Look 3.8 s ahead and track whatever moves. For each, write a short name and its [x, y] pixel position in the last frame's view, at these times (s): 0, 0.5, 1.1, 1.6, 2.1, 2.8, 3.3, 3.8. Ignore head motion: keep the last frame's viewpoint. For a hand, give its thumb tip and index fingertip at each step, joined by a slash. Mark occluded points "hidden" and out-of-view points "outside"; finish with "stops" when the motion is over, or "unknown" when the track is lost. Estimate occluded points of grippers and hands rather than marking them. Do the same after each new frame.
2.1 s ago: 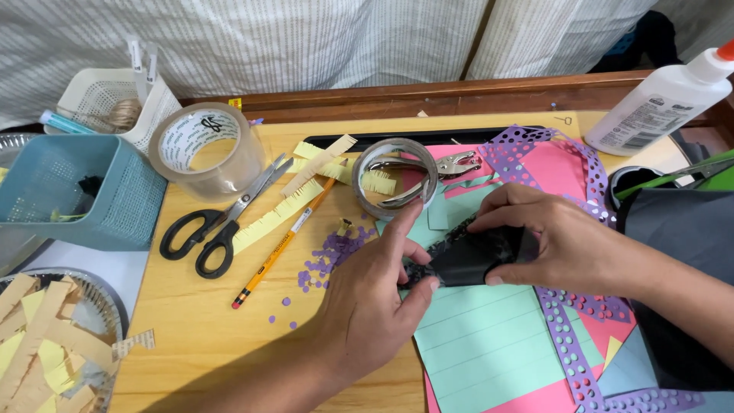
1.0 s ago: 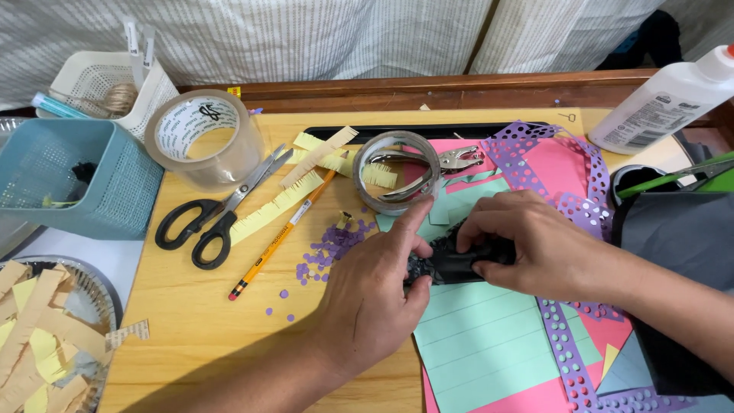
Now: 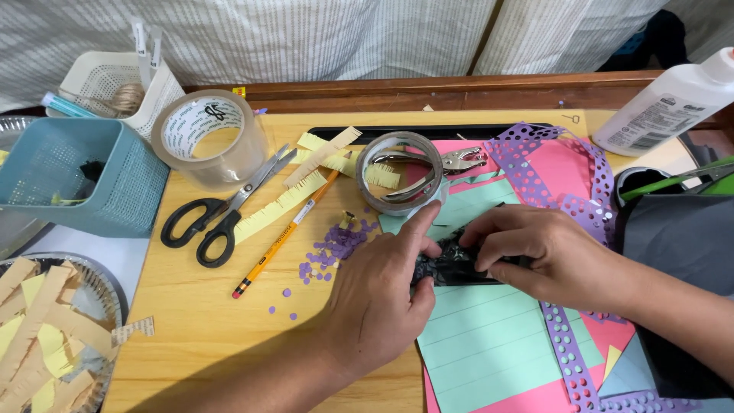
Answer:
small white tape strip: hidden [439, 226] [441, 224] [441, 231] [445, 235] [438, 230] [460, 239] [471, 250]
left hand: [423, 280]/[436, 205] [425, 280]/[437, 207] [430, 285]/[434, 225] [431, 289]/[432, 235] [418, 284]/[430, 239] [416, 280]/[427, 238] [449, 232]/[450, 241] [455, 244]/[448, 251]
right hand: [482, 266]/[482, 275] [484, 277]/[492, 288] [487, 290]/[491, 302] [493, 279]/[494, 286] [491, 283]/[467, 238] [495, 286]/[492, 288] [501, 276]/[502, 296] [503, 277]/[502, 294]

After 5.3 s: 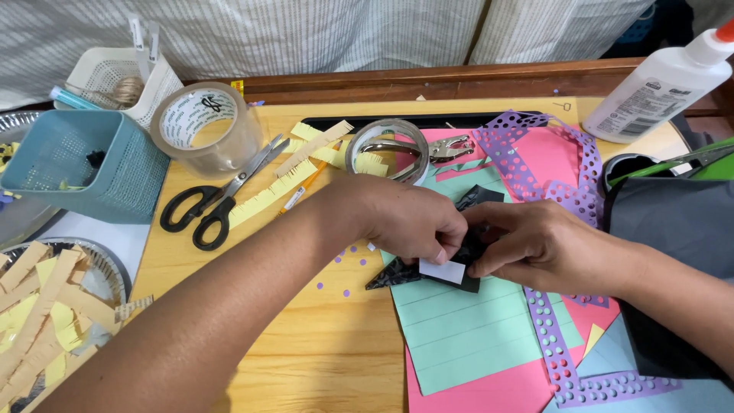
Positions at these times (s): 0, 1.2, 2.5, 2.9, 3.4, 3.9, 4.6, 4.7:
black patterned paper cone: [463, 244] [470, 241] [473, 244] [476, 244] [477, 242] [480, 245] [459, 244] [457, 244]
small white tape strip: [442, 270] [448, 272] [451, 274] [455, 276] [457, 279] [457, 282] [448, 275] [445, 273]
left hand: [438, 256]/[436, 268] [439, 252]/[437, 267] [445, 257]/[445, 268] [451, 263]/[452, 268] [439, 255]/[453, 267] [441, 255]/[450, 266] [443, 265]/[409, 236] [427, 258]/[402, 241]

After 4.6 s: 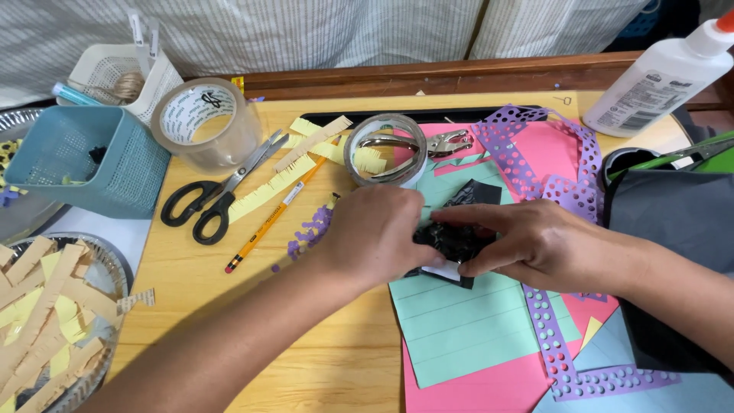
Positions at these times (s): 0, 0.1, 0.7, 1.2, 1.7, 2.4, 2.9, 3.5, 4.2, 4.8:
left hand: [438, 259]/[404, 231] [422, 253]/[397, 236] [423, 299]/[407, 258] [420, 315]/[395, 269] [429, 328]/[415, 276] [419, 342]/[413, 262] [448, 361]/[442, 269] [459, 370]/[437, 295] [433, 315]/[407, 258] [440, 255]/[433, 269]
right hand: [489, 255]/[465, 278] [490, 253]/[465, 277] [490, 256]/[465, 278] [493, 254]/[466, 278] [499, 255]/[465, 278] [494, 256]/[466, 278] [495, 256]/[464, 281] [487, 261]/[464, 286] [487, 263]/[464, 282] [460, 272]/[458, 265]

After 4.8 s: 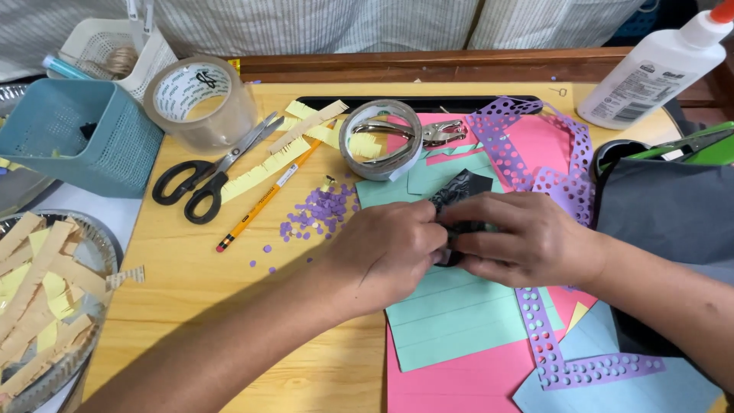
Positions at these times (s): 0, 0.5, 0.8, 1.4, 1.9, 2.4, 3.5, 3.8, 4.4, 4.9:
left hand: [435, 243]/[428, 257] [425, 253]/[425, 258] [431, 255]/[423, 261] [443, 254]/[431, 262] [447, 254]/[445, 257] [438, 254]/[432, 265] [436, 260]/[421, 265] [436, 259]/[429, 263] [434, 264]/[423, 270] [431, 266]/[419, 271]
right hand: [453, 260]/[452, 253] [465, 266]/[464, 261] [460, 268]/[466, 269] [458, 270]/[468, 274] [459, 267]/[465, 270] [464, 267]/[466, 268] [465, 269]/[466, 268] [463, 269]/[466, 270] [467, 267]/[467, 266] [465, 263]/[469, 264]

